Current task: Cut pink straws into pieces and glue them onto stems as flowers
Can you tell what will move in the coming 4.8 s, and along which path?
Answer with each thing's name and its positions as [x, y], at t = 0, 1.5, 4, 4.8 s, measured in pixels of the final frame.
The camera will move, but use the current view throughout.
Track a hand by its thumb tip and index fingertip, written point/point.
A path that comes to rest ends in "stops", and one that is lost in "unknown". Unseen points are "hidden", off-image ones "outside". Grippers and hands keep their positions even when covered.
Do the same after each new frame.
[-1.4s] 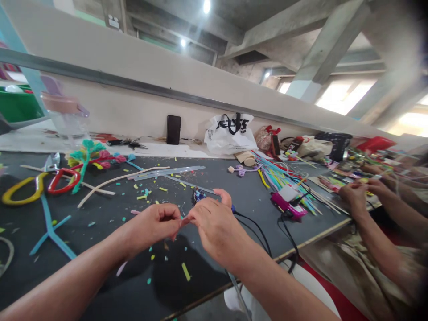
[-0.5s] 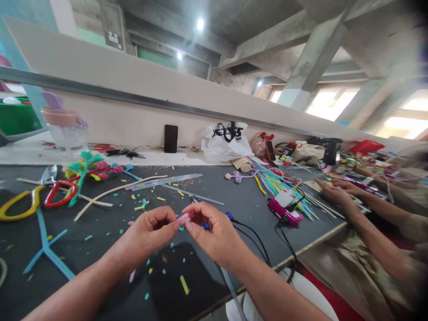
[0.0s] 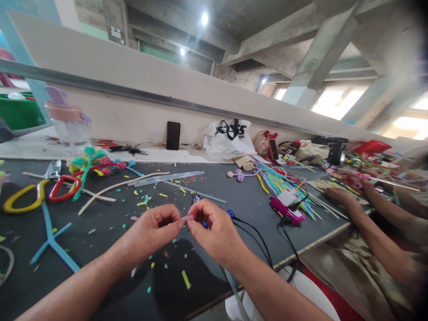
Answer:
pink flower on a lilac stem: [185, 219] [188, 218] [117, 196] [148, 207]
left hand: [221, 218]/[209, 230] [226, 220]/[222, 223] [167, 175]/[168, 175] [196, 195]/[196, 202]
right hand: [225, 221]/[224, 219] [228, 212]/[227, 214] [178, 246]/[171, 244] [214, 233]/[202, 241]

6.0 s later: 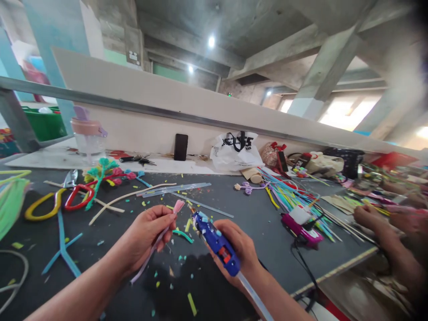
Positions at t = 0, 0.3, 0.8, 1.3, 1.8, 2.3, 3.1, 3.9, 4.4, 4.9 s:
pink flower on a lilac stem: [167, 228] [166, 230] [163, 237] [162, 237] [162, 237] [164, 234] [165, 230] [172, 230] [175, 236] [188, 241]
blue hot glue gun: [215, 242] [206, 251] [202, 247] [198, 252] [195, 252] [197, 251] [211, 233] [224, 227] [218, 221] [218, 221]
short pink straw piece: hidden hidden hidden hidden hidden hidden hidden [218, 253] [212, 250] [210, 238]
left hand: [213, 212]/[207, 223] [213, 212]/[208, 222] [213, 214]/[209, 221] [213, 214]/[211, 220] [213, 215]/[210, 221] [212, 216]/[211, 222] [212, 213]/[212, 223] [212, 218]/[210, 224] [218, 224]/[214, 233] [227, 237]/[219, 245]
right hand: [251, 250]/[249, 236] [241, 253]/[240, 246] [244, 243]/[240, 236] [239, 250]/[236, 243] [237, 250]/[236, 249] [239, 247]/[237, 249] [250, 235]/[247, 229] [276, 234]/[256, 224] [251, 249]/[250, 255] [254, 235]/[248, 241]

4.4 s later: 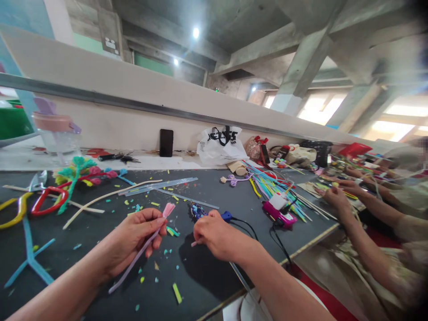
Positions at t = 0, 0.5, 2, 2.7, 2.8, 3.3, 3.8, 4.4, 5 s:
pink flower on a lilac stem: [155, 234] [170, 237] [176, 240] [176, 237] [176, 236] [158, 228] [110, 211] [95, 202] [159, 218]
short pink straw piece: [195, 243] [190, 231] [180, 238] hidden hidden hidden hidden hidden hidden
short pink straw piece: hidden hidden hidden hidden hidden hidden [84, 277] [72, 276] [182, 227]
left hand: [201, 217]/[197, 227] [211, 229]/[203, 238] [213, 238]/[204, 244] [219, 235]/[203, 242] [218, 235]/[203, 241] [206, 226]/[206, 228] [170, 193]/[176, 195] [161, 189]/[168, 192] [200, 212]/[203, 220]
right hand: [235, 239]/[234, 244] [237, 225]/[231, 231] [226, 237]/[220, 241] [218, 237]/[215, 229] [218, 238]/[216, 230] [229, 228]/[225, 214] [212, 229]/[203, 231] [141, 265]/[142, 263] [224, 224]/[220, 226]

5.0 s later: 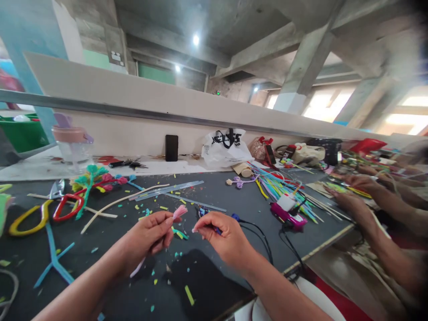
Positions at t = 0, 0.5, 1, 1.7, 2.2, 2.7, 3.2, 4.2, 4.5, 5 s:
pink flower on a lilac stem: [171, 222] [184, 226] [189, 233] [190, 236] [185, 228] [181, 226] [175, 226] [171, 227] [171, 226] [167, 223]
blue hot glue gun: [210, 218] [210, 218] [210, 218] [210, 218] [210, 218] [216, 223] [218, 219] [210, 247] stops
short pink straw piece: [195, 230] [203, 226] [206, 216] [202, 226] [200, 233] [204, 254] stops
left hand: [209, 216]/[212, 224] [222, 229]/[212, 235] [224, 234]/[218, 244] [225, 235]/[217, 253] [222, 229]/[212, 241] [217, 224]/[208, 236] [212, 222]/[205, 233] [211, 217]/[205, 228] [211, 217]/[204, 230] [207, 217]/[201, 227]
right hand: [232, 227]/[229, 229] [238, 229]/[232, 230] [242, 227]/[236, 220] [234, 232]/[231, 229] [238, 234]/[233, 236] [269, 228]/[247, 212] [253, 219]/[251, 214] [243, 232]/[247, 238] [244, 228]/[248, 238] [243, 234]/[241, 235]

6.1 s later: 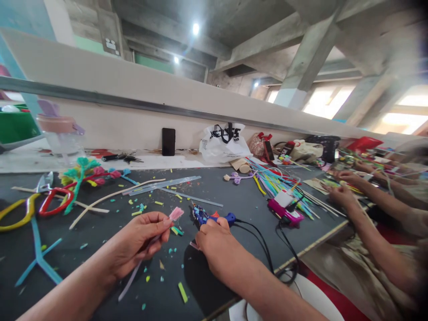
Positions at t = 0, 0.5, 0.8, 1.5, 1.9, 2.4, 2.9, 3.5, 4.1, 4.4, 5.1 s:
pink flower on a lilac stem: [166, 226] [171, 226] [169, 228] [174, 232] [181, 234] [184, 236] [183, 239] [182, 234] [186, 235] [187, 236] [190, 236]
short pink straw piece: [194, 245] [183, 245] [178, 245] [183, 236] [189, 233] [189, 234] hidden hidden hidden hidden hidden
left hand: [205, 219]/[200, 229] [212, 223]/[206, 235] [216, 229]/[210, 239] [218, 231]/[214, 251] [218, 231]/[212, 258] [224, 237]/[213, 259] [224, 237]/[214, 261] [219, 233]/[208, 258] [219, 241]/[204, 260] [217, 241]/[202, 260] [217, 242]/[219, 252]
right hand: [243, 247]/[237, 251] [234, 244]/[230, 251] [228, 242]/[226, 250] [231, 230]/[231, 236] [236, 228]/[237, 236] [233, 229]/[235, 237] [232, 234]/[231, 240] [227, 235]/[223, 228] [218, 241]/[223, 234] [222, 240]/[224, 238] [221, 237]/[225, 230]

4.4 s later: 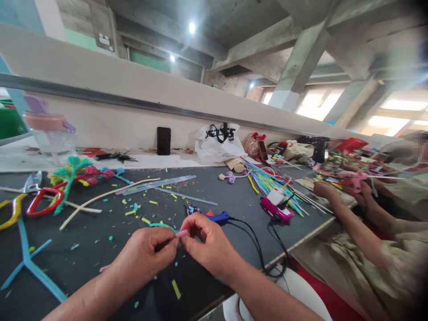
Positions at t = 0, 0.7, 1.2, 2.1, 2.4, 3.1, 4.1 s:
pink flower on a lilac stem: [181, 235] [184, 234] [180, 230] [175, 228] [179, 229] [183, 232] [139, 215]
blue hot glue gun: [200, 214] [200, 214] [200, 214] [200, 214] [200, 214] [200, 214] [200, 223]
left hand: [211, 239]/[195, 258] [210, 239]/[213, 250] [211, 232]/[213, 244] [210, 230]/[201, 247] [208, 231]/[213, 239] [209, 237]/[215, 237] [181, 206]/[182, 213]
right hand: [215, 238]/[218, 236] [214, 235]/[219, 228] [220, 226]/[218, 228] [220, 225]/[219, 222] [224, 221]/[222, 221] [225, 219]/[223, 221] [259, 224]/[240, 212]

